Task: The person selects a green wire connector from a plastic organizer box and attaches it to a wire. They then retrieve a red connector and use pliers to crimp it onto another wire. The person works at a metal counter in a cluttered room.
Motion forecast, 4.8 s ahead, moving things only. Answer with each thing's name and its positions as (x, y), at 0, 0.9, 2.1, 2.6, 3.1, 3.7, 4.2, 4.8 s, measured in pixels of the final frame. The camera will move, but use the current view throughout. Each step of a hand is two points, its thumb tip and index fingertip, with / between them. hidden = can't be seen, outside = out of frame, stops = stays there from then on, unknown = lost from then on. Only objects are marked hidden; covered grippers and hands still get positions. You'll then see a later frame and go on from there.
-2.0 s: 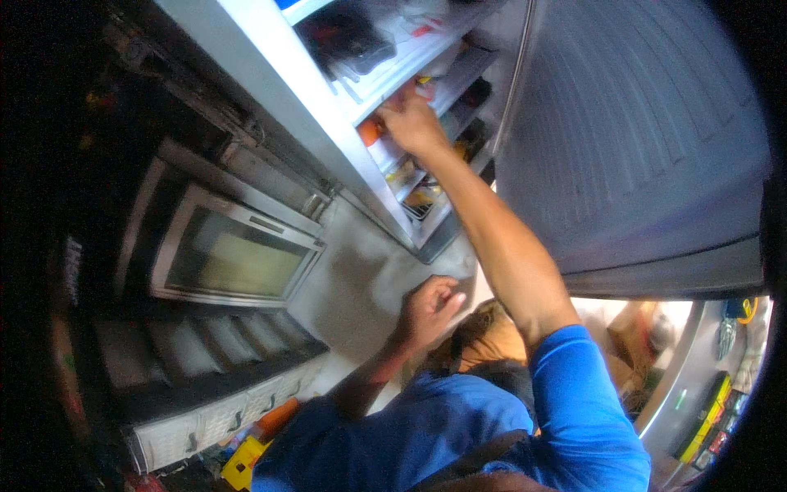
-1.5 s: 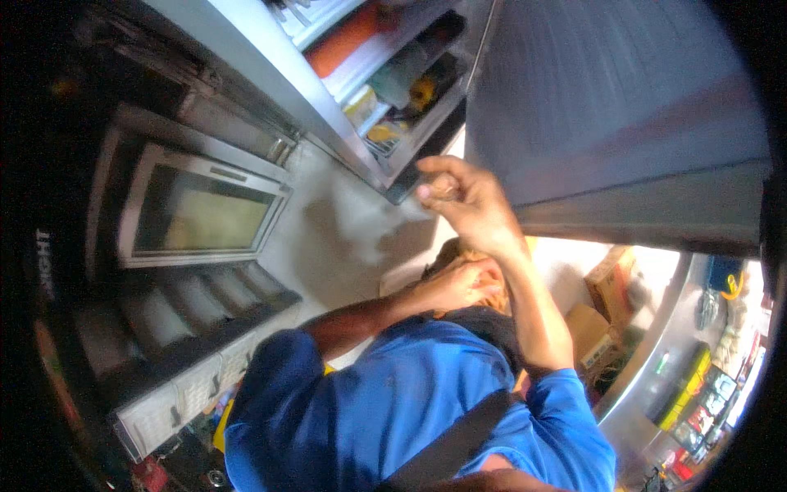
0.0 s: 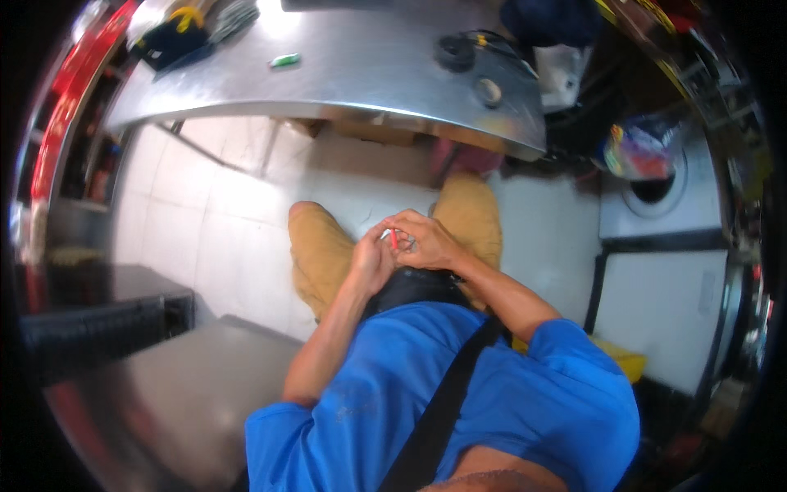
small red wire connector: (393, 240) (385, 231) (478, 222) (470, 214) (471, 220) (468, 214) stops
left hand: (380, 224)/(398, 220) (388, 227)/(387, 229) (478, 212)/(477, 214) (467, 210)/(466, 212) (473, 218)/(473, 222) (468, 213)/(467, 215) (473, 212)/(470, 214) (471, 208)/(470, 208)
right hand: (400, 254)/(387, 229) (394, 228)/(398, 235) (486, 221)/(483, 222) (469, 219)/(465, 224) (468, 226)/(468, 228) (462, 227)/(468, 226) (470, 221)/(475, 215) (476, 218)/(475, 216)

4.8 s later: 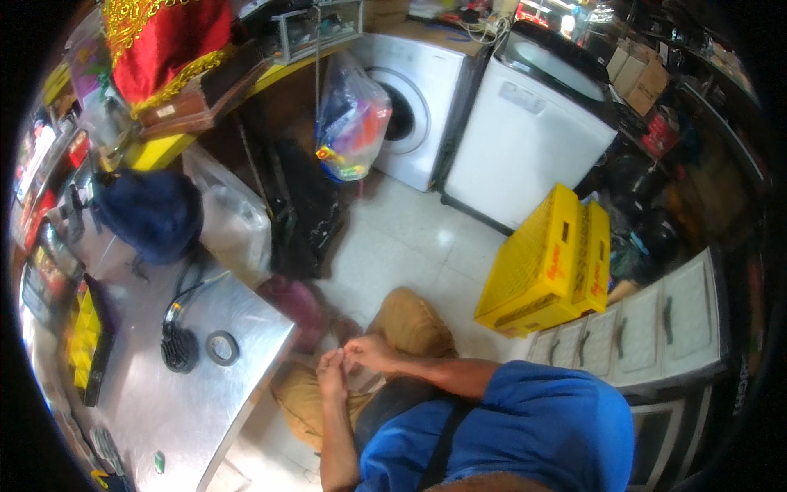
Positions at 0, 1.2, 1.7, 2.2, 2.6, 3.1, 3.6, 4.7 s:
small red wire connector: (342, 352) (353, 354) (353, 354) (346, 350) (345, 348) (344, 348) (341, 344) (352, 338)
left hand: (338, 351)/(337, 351) (348, 353)/(344, 351) (346, 355)/(343, 350) (346, 350)/(348, 350) (342, 350)/(343, 348) (339, 349)/(339, 347) (342, 347)/(337, 340) (350, 341)/(351, 340)

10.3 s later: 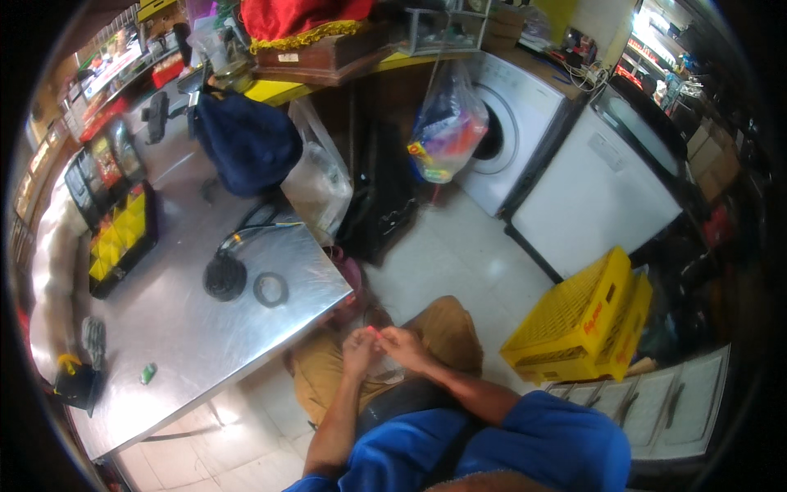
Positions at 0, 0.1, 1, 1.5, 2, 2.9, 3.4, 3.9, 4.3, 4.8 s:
small red wire connector: (374, 332) (373, 332) (375, 333) (377, 331) (378, 332) (391, 335) (375, 339) (354, 343) (334, 347) (360, 346)
left hand: (371, 331)/(374, 333) (371, 331)/(374, 334) (369, 331)/(371, 332) (373, 331)/(374, 333) (373, 330)/(375, 333) (390, 338)/(389, 337) (396, 343)/(396, 339) (373, 343)/(368, 332) (338, 347)/(341, 344) (350, 344)/(354, 342)
right hand: (380, 340)/(378, 336) (380, 341)/(378, 337) (380, 340)/(377, 335) (382, 337)/(380, 334) (384, 337)/(383, 337) (327, 216)/(324, 209) (337, 303)/(335, 298) (323, 340)/(320, 329) (331, 332)/(329, 318) (369, 357)/(367, 344)

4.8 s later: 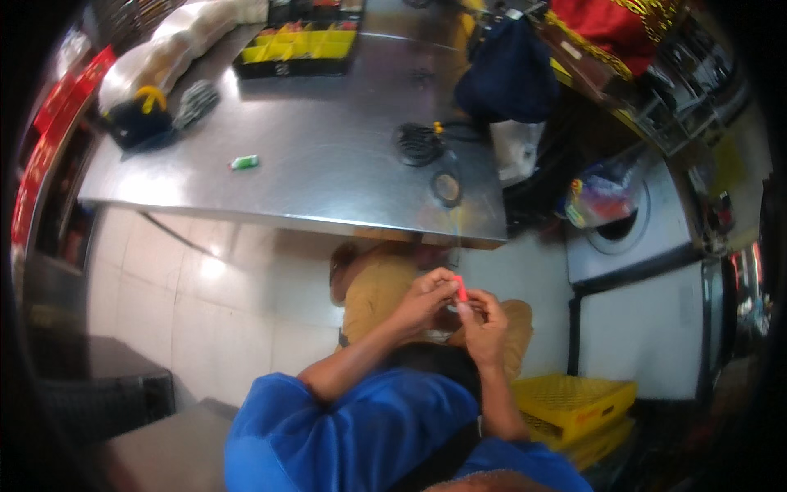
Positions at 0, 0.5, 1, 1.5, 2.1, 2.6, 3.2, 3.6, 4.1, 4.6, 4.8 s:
small red wire connector: (461, 289) (459, 283) (463, 297) (451, 290) (504, 231) (512, 183) (529, 179) stops
pliers with black and yellow handles: (440, 128) (440, 128) (440, 128) (440, 128) (446, 129) (513, 162) (526, 233) (531, 224) stops
round black horn with wire leads: (418, 144) (418, 146) (420, 146) (413, 147) (449, 143) stops
left hand: (454, 281)/(457, 282) (457, 287)/(460, 286) (461, 295)/(461, 299) (451, 294)/(447, 291) (500, 236)/(493, 234) (512, 184)/(505, 186) (530, 173)/(534, 163) (531, 174)/(534, 166) stops
right hand: (463, 303)/(468, 292) (464, 291)/(465, 293) (470, 306)/(475, 297) (459, 299)/(460, 292) (450, 151)/(453, 126) (508, 174)/(515, 172) (530, 251)/(512, 258) (538, 241)/(518, 249) (536, 240)/(523, 252) (529, 234)/(506, 242) (532, 233)/(509, 242)

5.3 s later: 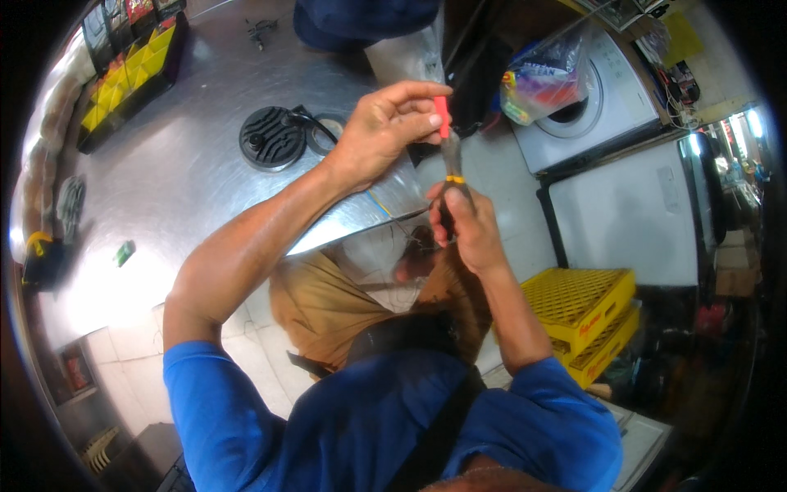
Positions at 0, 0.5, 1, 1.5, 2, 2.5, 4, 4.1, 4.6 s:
small red wire connector: (441, 116) (445, 123) (442, 121) (444, 125) (443, 125) (440, 127) (443, 129) (443, 130) (446, 138)
left hand: (439, 114)/(447, 93) (444, 125)/(453, 100) (439, 122)/(447, 98) (443, 125)/(451, 101) (442, 126)/(450, 99) (443, 130)/(456, 103) (440, 124)/(457, 101) (441, 124)/(456, 103) (445, 133)/(464, 113)
right hand: (453, 187)/(430, 195) (454, 190)/(438, 174) (453, 186)/(433, 175) (453, 185)/(435, 193) (455, 191)/(450, 197) (453, 191)/(449, 196) (451, 188)/(456, 193) (451, 189)/(455, 194) (442, 189)/(443, 208)

